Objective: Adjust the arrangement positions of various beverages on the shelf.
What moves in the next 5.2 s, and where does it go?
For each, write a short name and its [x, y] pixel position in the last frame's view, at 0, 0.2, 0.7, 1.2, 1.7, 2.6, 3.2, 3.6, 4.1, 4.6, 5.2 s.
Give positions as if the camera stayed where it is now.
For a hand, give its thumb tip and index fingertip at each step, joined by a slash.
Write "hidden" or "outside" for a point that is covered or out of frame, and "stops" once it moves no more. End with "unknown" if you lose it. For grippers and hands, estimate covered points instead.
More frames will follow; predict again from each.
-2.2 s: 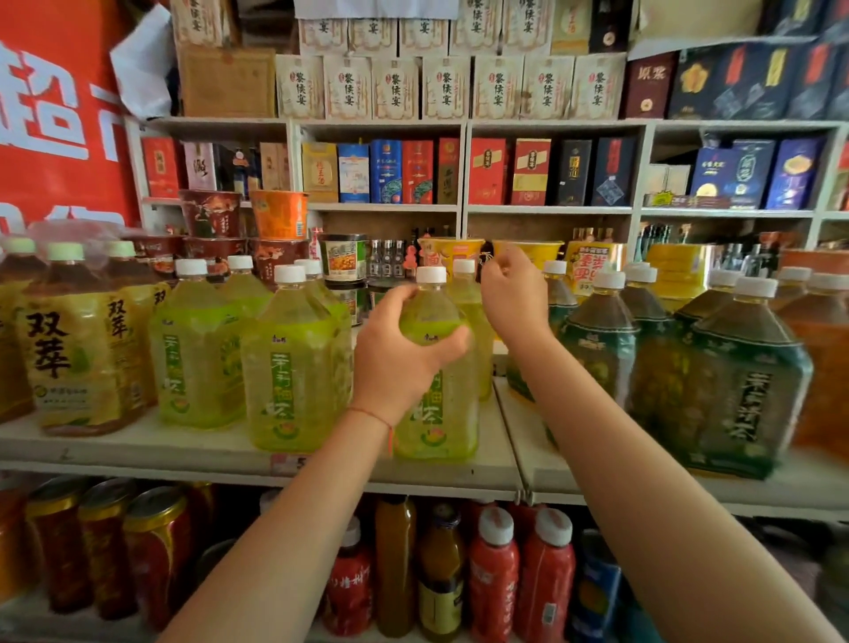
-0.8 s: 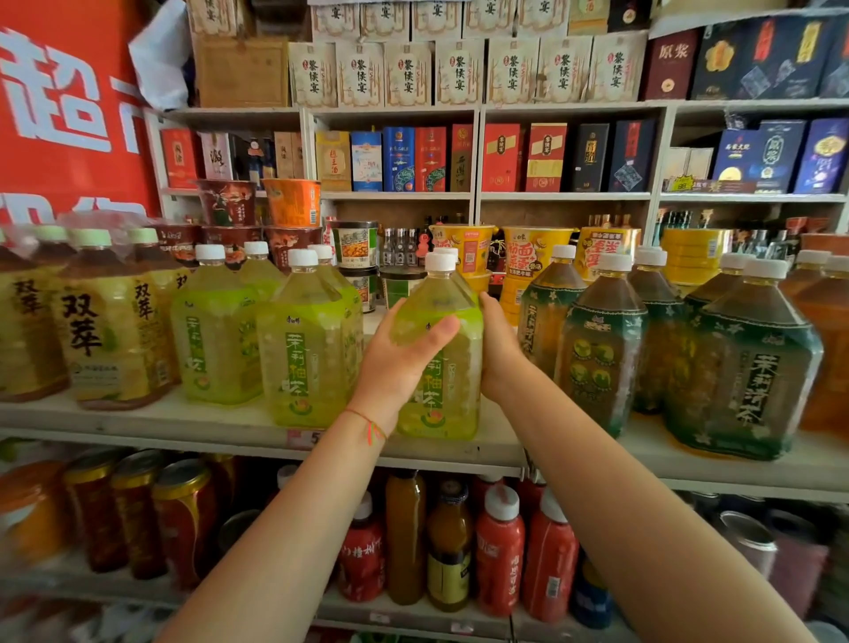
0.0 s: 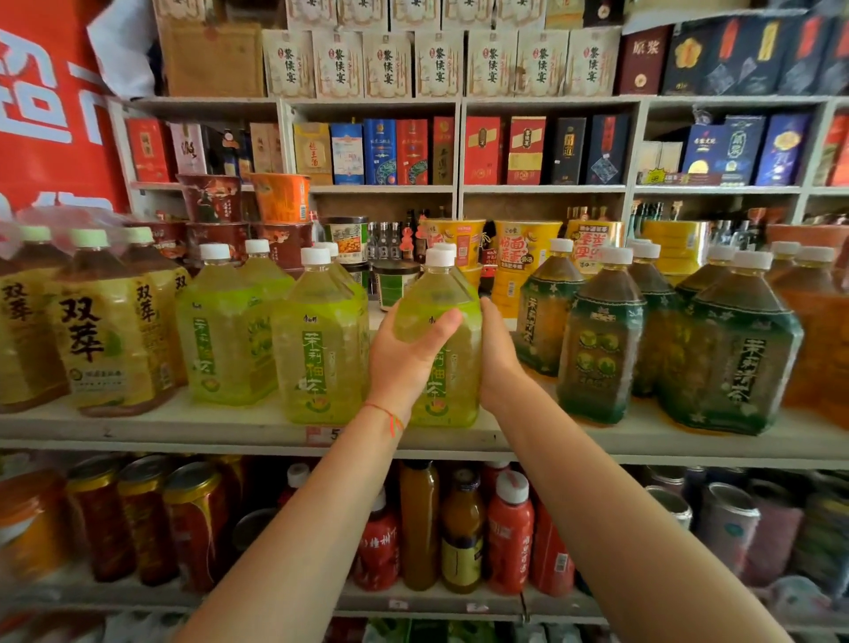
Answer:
dark green label tea bottle: [602, 342] [602, 342] [602, 342] [602, 342] [602, 342] [602, 342] [602, 342] [581, 341] [537, 338] [536, 339] [526, 335]
left hand: [459, 314]/[436, 298] [457, 314]/[417, 284] [173, 296]/[181, 282] [174, 278]/[235, 299] [167, 294]/[206, 296] [146, 290]/[143, 256] [574, 312]/[578, 289] [614, 306]/[576, 270] [579, 314]/[525, 271] [576, 315]/[524, 272] [547, 314]/[561, 257]
right hand: [483, 296]/[447, 307] [487, 289]/[454, 292] [194, 300]/[225, 247] [197, 301]/[280, 306] [194, 286]/[272, 311] [156, 268]/[206, 228] [605, 294]/[637, 259] [626, 311]/[613, 277] [585, 387]/[570, 364] [591, 381]/[575, 363] [564, 302]/[551, 265]

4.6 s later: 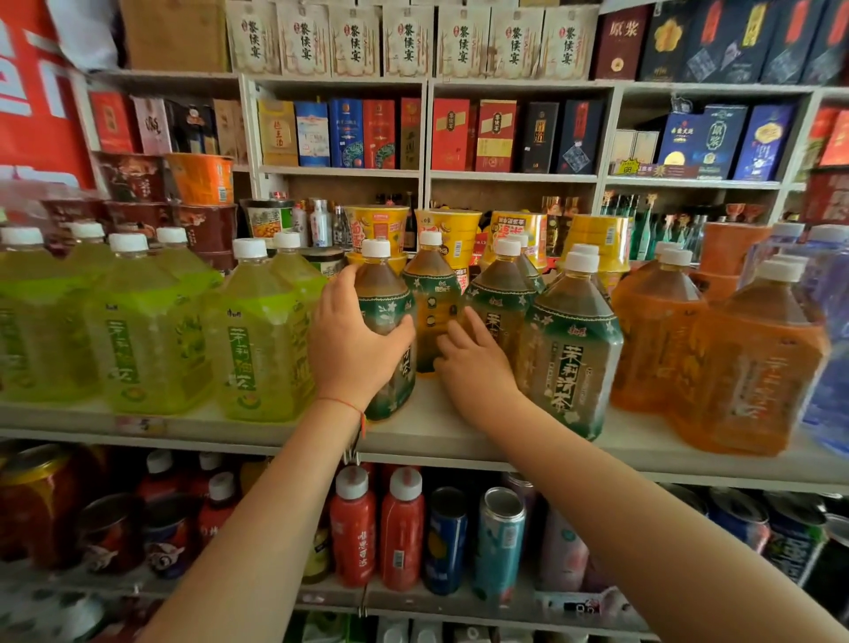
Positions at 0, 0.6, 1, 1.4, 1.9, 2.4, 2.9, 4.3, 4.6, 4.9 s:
dark green label tea bottle: [377, 335] [365, 330] [370, 330] [378, 330] [397, 341] [396, 341] [387, 341] stops
dark green label tea bottle: [430, 305] [429, 307] [427, 308] [425, 307] [417, 309] [406, 311] hidden [422, 308] stops
dark green label tea bottle: [501, 316] [501, 316] [501, 316] [501, 316] [501, 316] [501, 316] [501, 316] [511, 322] [499, 335] [495, 342]
left hand: [408, 312]/[359, 266] [380, 310]/[395, 251] [399, 298]/[398, 277] [399, 289]/[342, 256] [396, 298]/[400, 305] [404, 291]/[405, 290] [459, 308]/[464, 284] [547, 292]/[539, 249] [526, 299]/[527, 261] [500, 273]/[471, 237]
right hand: [445, 379]/[439, 360] [421, 298]/[412, 259] [410, 297]/[408, 244] [409, 297]/[449, 270] [446, 307]/[427, 298] [443, 298]/[408, 305] [507, 304]/[517, 259] [596, 325]/[580, 286] [566, 305]/[565, 271] [550, 295]/[536, 292]

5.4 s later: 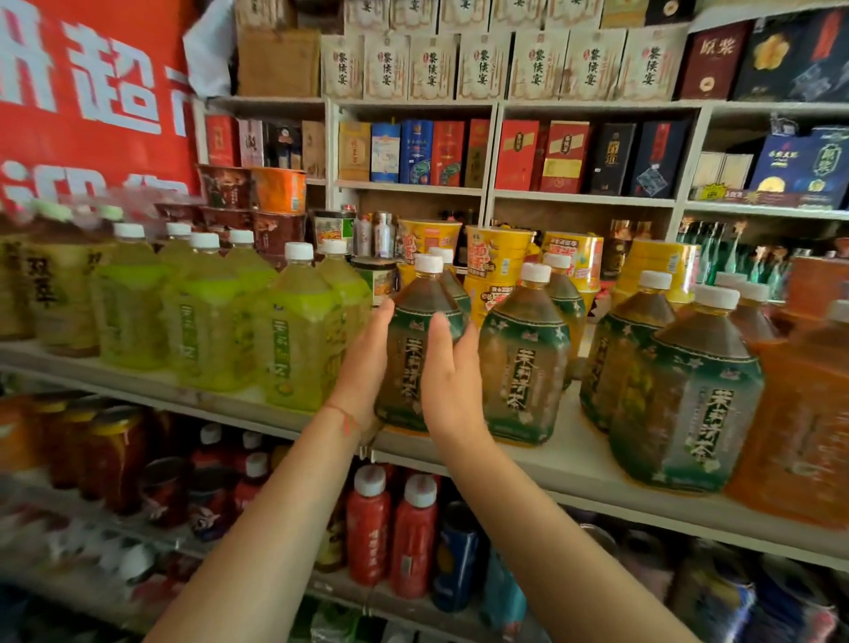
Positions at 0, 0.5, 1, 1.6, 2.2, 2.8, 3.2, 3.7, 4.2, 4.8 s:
dark green label tea bottle: [421, 350] [403, 348] [375, 343] [366, 344] stops
dark green label tea bottle: [450, 312] [422, 316] [395, 313] stops
dark green label tea bottle: [524, 361] [524, 361] [524, 361] [517, 356] [463, 357] [464, 358] [463, 358] [492, 367] [480, 362] [479, 365]
dark green label tea bottle: [558, 321] [558, 321] [558, 321] [558, 321] [543, 326] [521, 327] [518, 330] [516, 334] [495, 332] [505, 334]
left hand: [391, 299]/[423, 312] [363, 297]/[408, 319] [336, 295]/[382, 315] [443, 296]/[443, 255] [502, 303]/[495, 291] [489, 303]/[493, 295] [489, 303]/[491, 294] [525, 315]/[522, 276] [530, 356]/[488, 286] [731, 404]/[638, 311]
right hand: [440, 309]/[463, 295] [440, 308]/[411, 321] [414, 301]/[389, 317] [517, 287]/[562, 281] [533, 314]/[578, 285] [518, 288]/[560, 298] [485, 300]/[528, 307] [545, 300]/[509, 315] [519, 310]/[493, 323] [698, 291]/[705, 276]

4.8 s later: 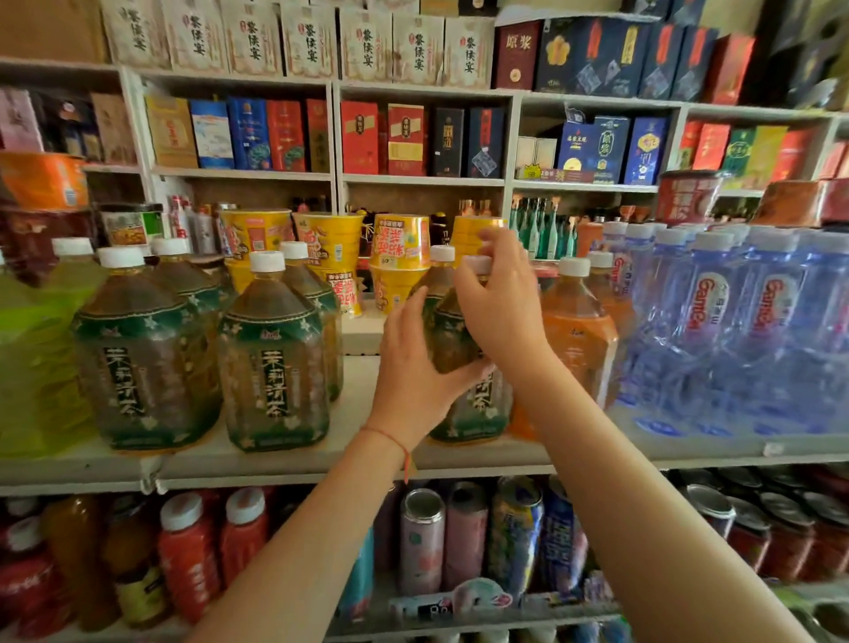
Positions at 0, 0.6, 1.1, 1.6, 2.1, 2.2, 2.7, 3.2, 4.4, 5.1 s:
dark green label tea bottle: [470, 355] [422, 357] [420, 357] [383, 360] stops
dark green label tea bottle: [435, 312] [423, 322] [416, 325] [390, 328] [395, 318] stops
orange tea bottle: [568, 353] [568, 353] [568, 353] [568, 353] [553, 360] [561, 358] [508, 362] [487, 362] [494, 363] [483, 357]
orange tea bottle: [513, 314] [513, 314] [513, 314] [513, 314] [513, 314] [513, 314] [513, 314] [507, 333] [487, 319] [487, 319]
orange tea bottle: [606, 325] [606, 325] [606, 325] [606, 325] [606, 325] [606, 325] [606, 325] [606, 325] [593, 340] [599, 344]
left hand: [496, 356]/[425, 283] [418, 318]/[408, 301] [400, 301]/[413, 305] [444, 322]/[440, 266] [525, 328]/[519, 294] [539, 316]/[528, 278] [524, 307]/[497, 265] [518, 296]/[502, 256] [519, 293]/[500, 257] [517, 308]/[485, 283]
right hand: [462, 260]/[470, 246] [439, 275]/[434, 295] [453, 301]/[411, 324] [420, 331]/[412, 316] [548, 273]/[565, 270] [553, 272]/[561, 286] [525, 284]/[499, 296] [484, 272]/[496, 275] [561, 270]/[578, 244] [550, 270]/[559, 297]

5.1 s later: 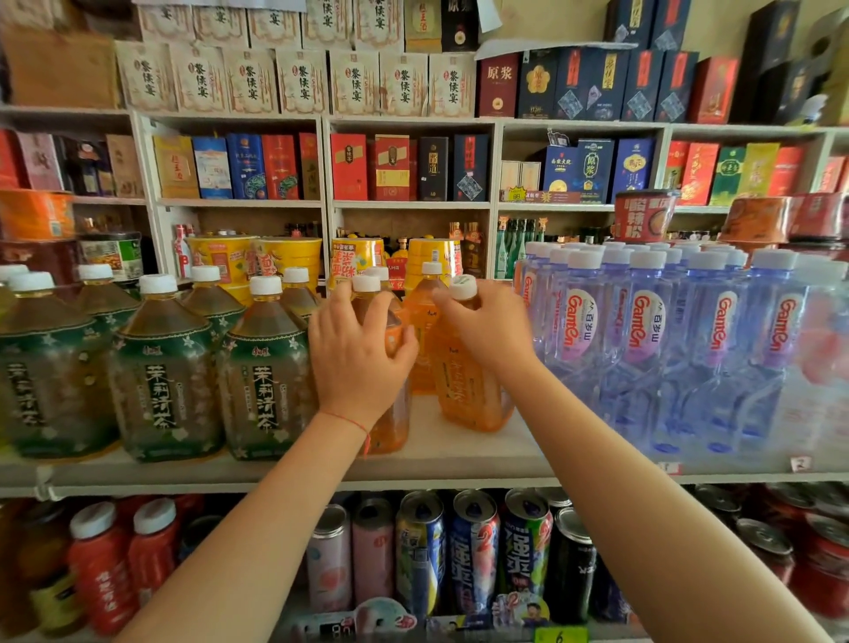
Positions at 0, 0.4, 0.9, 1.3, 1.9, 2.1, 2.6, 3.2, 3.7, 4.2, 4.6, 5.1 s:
orange tea bottle: [369, 371] [363, 351] stops
orange tea bottle: [427, 331] [427, 331] [427, 331] [427, 331] [434, 330] [437, 331] [444, 339] [466, 360] [470, 354] [459, 351] [470, 350] [471, 352]
orange tea bottle: [472, 358] [471, 344] [391, 365] [368, 372] [368, 374] [367, 374] [365, 373] [383, 374] [420, 375] [466, 373] [481, 374] [480, 374]
left hand: [403, 324]/[380, 300] [449, 334]/[428, 297] [414, 360]/[354, 301] [412, 355]/[344, 305] [408, 344]/[381, 312] [406, 344]/[381, 314] [407, 343]/[381, 311] [420, 361]/[350, 296] [442, 363]/[394, 320] [487, 357]/[470, 345] [503, 355]/[483, 342] [345, 325]/[330, 290]
right hand: [436, 287]/[450, 313] [452, 220]/[454, 263] [358, 258]/[366, 292] [332, 285]/[335, 288] [399, 301]/[411, 285] [399, 299]/[419, 289] [424, 284]/[429, 296] [447, 305]/[475, 259] [456, 338]/[492, 322] [518, 333]/[469, 347] [536, 333]/[488, 345] [383, 332]/[395, 284]

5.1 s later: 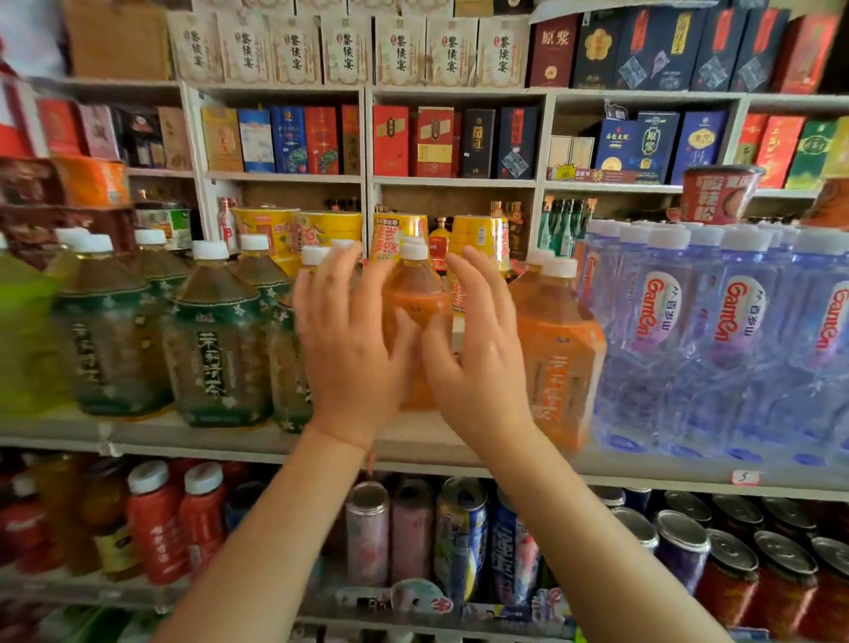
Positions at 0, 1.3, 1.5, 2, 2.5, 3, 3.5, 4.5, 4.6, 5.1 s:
orange tea bottle: [414, 331] [396, 404] [373, 423] [284, 383] [301, 383] [406, 327] [430, 342] [440, 361] stops
orange tea bottle: [412, 305] [412, 305] [412, 305] [410, 317] [418, 318] hidden hidden [427, 324] [430, 321] [439, 321]
left hand: [398, 301]/[382, 263] [409, 379]/[385, 328] [375, 396]/[361, 340] [268, 336]/[232, 317] [293, 344]/[253, 307] [417, 301]/[372, 248] [443, 327]/[406, 256] [387, 308]/[435, 321] [390, 304]/[446, 333] [391, 306]/[447, 334]
right hand: [439, 310]/[453, 259] [357, 254]/[385, 285] [410, 236]/[412, 259] [380, 283]/[389, 265] [415, 249]/[415, 234] [451, 164]/[421, 227] [419, 236]/[432, 271] [404, 249]/[440, 222] [398, 225]/[415, 235] [430, 220]/[419, 249]

